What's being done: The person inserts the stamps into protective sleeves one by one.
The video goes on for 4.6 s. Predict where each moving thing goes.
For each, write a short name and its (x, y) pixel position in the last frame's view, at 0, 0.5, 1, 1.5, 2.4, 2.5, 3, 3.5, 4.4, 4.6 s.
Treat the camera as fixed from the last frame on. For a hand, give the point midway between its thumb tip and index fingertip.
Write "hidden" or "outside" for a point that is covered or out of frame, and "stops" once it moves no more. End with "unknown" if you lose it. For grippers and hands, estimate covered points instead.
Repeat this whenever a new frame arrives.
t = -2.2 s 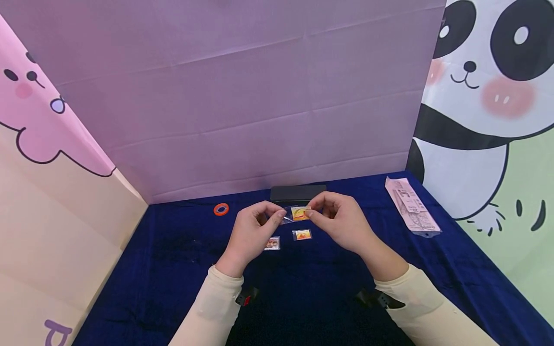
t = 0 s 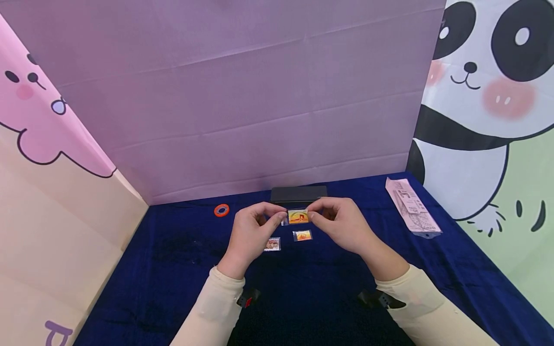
yellow stamp: (298, 216) (297, 218) (297, 218) (297, 219) (298, 217) (298, 217) (299, 214) (309, 212) (329, 222) (335, 228)
clear plastic sleeve: (294, 217) (295, 218) (296, 218) (296, 219) (298, 217) (298, 217) (299, 214) (309, 212) (328, 222) (334, 228)
left hand: (297, 212) (297, 213) (297, 213) (298, 214) (297, 213) (297, 213) (299, 210) (310, 209) (328, 218) (335, 222)
right hand: (317, 212) (317, 215) (316, 215) (316, 215) (318, 214) (318, 213) (324, 208) (335, 200) (359, 200) (362, 202)

